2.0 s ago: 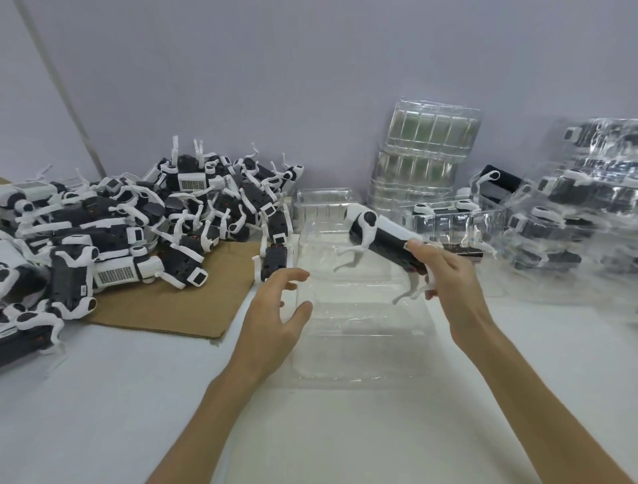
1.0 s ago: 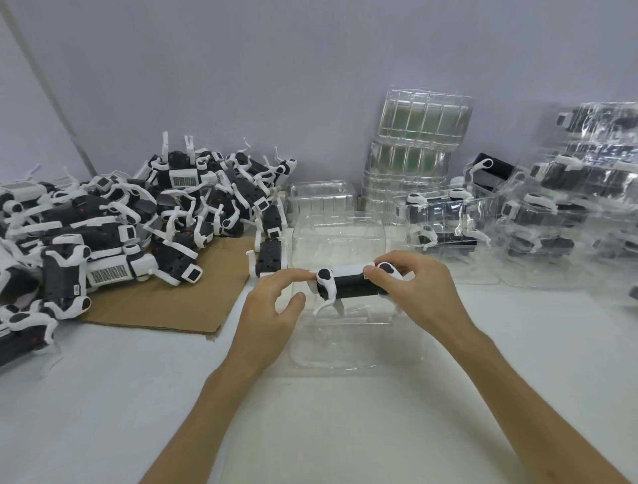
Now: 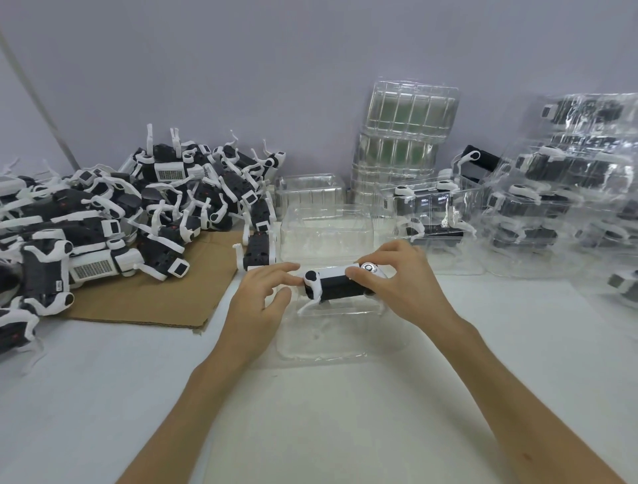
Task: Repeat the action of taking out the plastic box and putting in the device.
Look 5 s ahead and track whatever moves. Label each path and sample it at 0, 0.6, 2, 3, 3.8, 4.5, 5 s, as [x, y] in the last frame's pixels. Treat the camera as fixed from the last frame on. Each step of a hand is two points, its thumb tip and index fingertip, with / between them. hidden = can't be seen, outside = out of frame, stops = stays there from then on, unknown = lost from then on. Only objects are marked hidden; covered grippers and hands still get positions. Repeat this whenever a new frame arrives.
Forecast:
black and white robot dog toy: [339, 282] [343, 289] [312, 261] [329, 265] [397, 282] [576, 287] [573, 285]
clear plastic tray: [339, 319] [345, 314] [315, 264] [327, 273] [392, 309] [566, 310] [564, 307]
left hand: [284, 290]/[308, 283] [297, 278]/[286, 257] [291, 272]/[260, 231] [259, 261]/[261, 257] [287, 282]/[300, 276] [286, 291]/[301, 286] [289, 294]/[302, 289]
right hand: [348, 266]/[352, 264] [384, 248]/[386, 275] [344, 263]/[362, 224] [362, 249]/[377, 238] [323, 305]/[318, 263] [522, 294]/[519, 259] [513, 290]/[514, 253]

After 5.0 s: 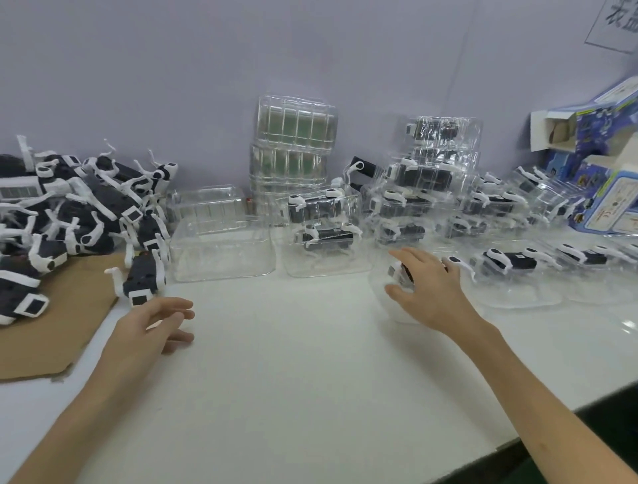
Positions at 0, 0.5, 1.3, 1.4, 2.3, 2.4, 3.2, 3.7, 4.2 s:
clear plastic tray: [222, 250] [222, 250] [200, 249] [202, 248] [163, 271] [169, 270] [161, 272] [161, 269] [156, 263]
clear plastic tray: hidden hidden hidden hidden [56, 273] [76, 270] [80, 274] [90, 270] [92, 263]
left hand: [177, 315]/[192, 308] [128, 310]/[145, 296] [122, 307]/[120, 290] [129, 307]/[133, 291] [159, 280]/[185, 272] [165, 285]/[189, 272] [175, 300]/[183, 298] [180, 289]/[185, 297] [189, 297]/[215, 284]
right hand: [387, 280]/[387, 248] [192, 256]/[180, 230] [218, 252]/[219, 235] [229, 251]/[223, 244] [208, 282]/[201, 264] [205, 285]/[201, 267] [184, 308]/[186, 283] [190, 304]/[209, 301] [189, 309]/[192, 301]

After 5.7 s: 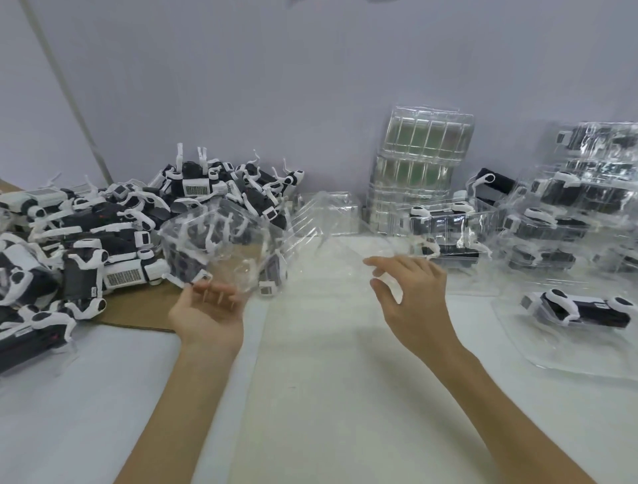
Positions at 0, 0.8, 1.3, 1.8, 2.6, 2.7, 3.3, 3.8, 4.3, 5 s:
black and white robot dog toy: [271, 273] [271, 273] [271, 273] [271, 273] [295, 258] [299, 256] [403, 241] [389, 251] [363, 303] [365, 308]
clear plastic tray: [219, 247] [207, 243] [323, 244] [377, 339] [376, 334] [376, 334] [376, 334] [376, 334] [354, 336] [363, 328]
left hand: [193, 281]/[204, 284] [184, 277]/[194, 282] [299, 286]/[305, 293] [286, 306]/[288, 284] [277, 258]/[275, 244] [279, 252]/[280, 240] [351, 218]/[358, 210] [329, 301]/[336, 276] [314, 304]/[329, 279] [339, 304]/[306, 274]
right hand: [374, 282]/[365, 261] [345, 325]/[329, 301] [378, 261]/[370, 253] [404, 287]/[397, 292] [417, 270]/[408, 272] [419, 265]/[410, 268] [393, 257]/[417, 212] [392, 265]/[398, 243] [373, 304]/[360, 283] [397, 267]/[406, 265]

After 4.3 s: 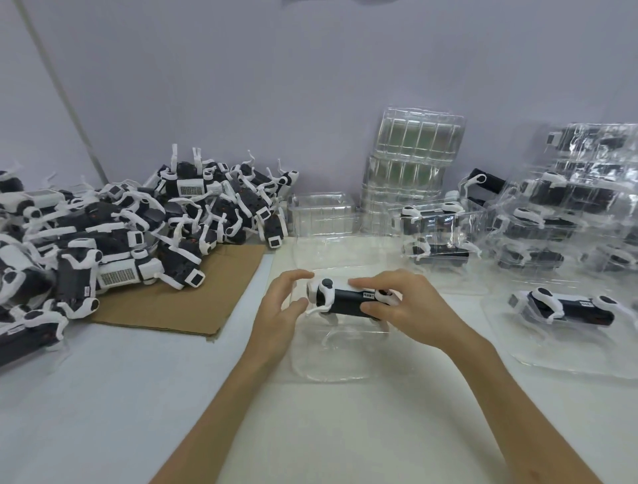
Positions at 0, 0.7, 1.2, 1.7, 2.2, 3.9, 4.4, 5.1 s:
black and white robot dog toy: [351, 301] [354, 307] [338, 275] [334, 272] [335, 277] outside outside hidden
clear plastic tray: [341, 334] [351, 327] [336, 278] [332, 281] [333, 284] outside outside hidden
left hand: [303, 303]/[317, 278] [328, 302]/[297, 274] [323, 288]/[281, 248] [329, 303]/[275, 258] [329, 302]/[288, 260] unknown
right hand: [361, 303]/[349, 282] [386, 266]/[395, 264] [372, 271]/[379, 230] [364, 274]/[385, 234] [366, 269]/[378, 240] outside outside [331, 250]/[313, 221]

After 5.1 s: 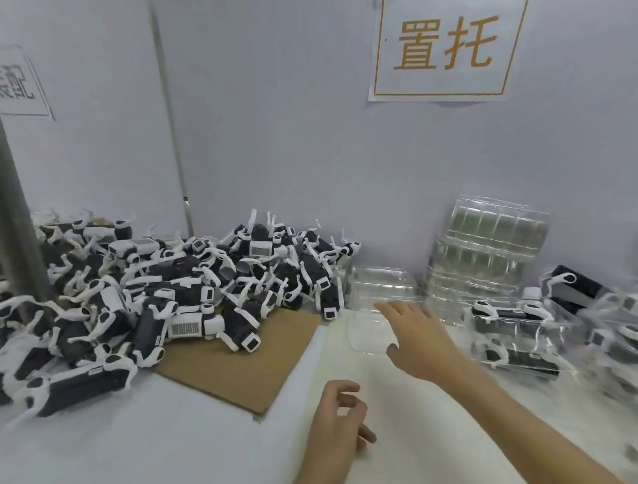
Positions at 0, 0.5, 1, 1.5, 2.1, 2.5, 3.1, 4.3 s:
clear plastic tray: [384, 327] [346, 311] [340, 332] [360, 332] [365, 386] stops
black and white robot dog toy: [239, 328] [239, 328] [239, 328] [239, 328] [239, 328] [237, 325] [311, 306] [402, 364]
left hand: [357, 406]/[360, 391] [340, 364]/[335, 358] [318, 358]/[328, 365] [310, 348]/[323, 359] [247, 308]/[234, 295] [231, 303]/[234, 310] [284, 311]/[297, 309] [364, 385]/[358, 334]
right hand: [392, 339]/[376, 302] [362, 340]/[353, 314] [361, 372]/[362, 355] [367, 373]/[372, 355] [375, 411]/[370, 391] [370, 403]/[367, 389] [375, 375]/[407, 322] [426, 351]/[428, 357]

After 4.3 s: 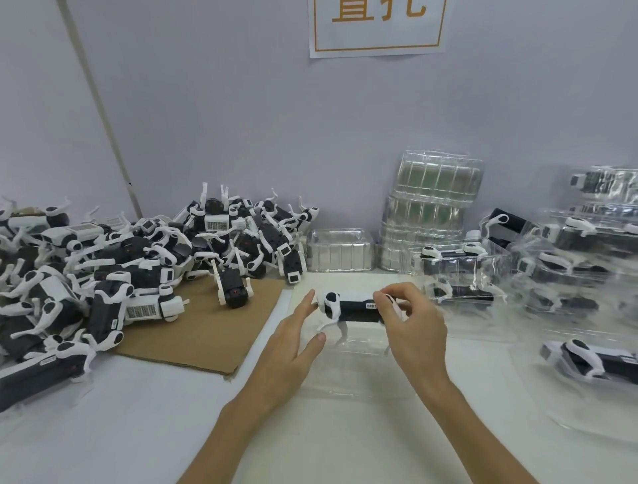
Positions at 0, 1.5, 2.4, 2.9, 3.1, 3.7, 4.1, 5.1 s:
clear plastic tray: [357, 357] [350, 351] [328, 309] [328, 314] [326, 309] [336, 315] [335, 318] [341, 344]
black and white robot dog toy: [359, 309] [349, 332] [328, 304] [329, 308] [327, 304] [336, 309] [333, 311] [341, 327]
left hand: [324, 331]/[316, 288] [301, 325]/[309, 341] [308, 341]/[281, 292] [302, 339]/[297, 308] [304, 336]/[301, 310] [314, 337]/[298, 303] [316, 319]/[290, 293] [294, 319]/[292, 310]
right hand: [377, 293]/[379, 297] [373, 305]/[393, 299] [362, 320]/[364, 299] [366, 334]/[369, 311] [365, 318]/[375, 301] [367, 309]/[373, 293] [359, 313]/[375, 294] [332, 354]/[326, 313]

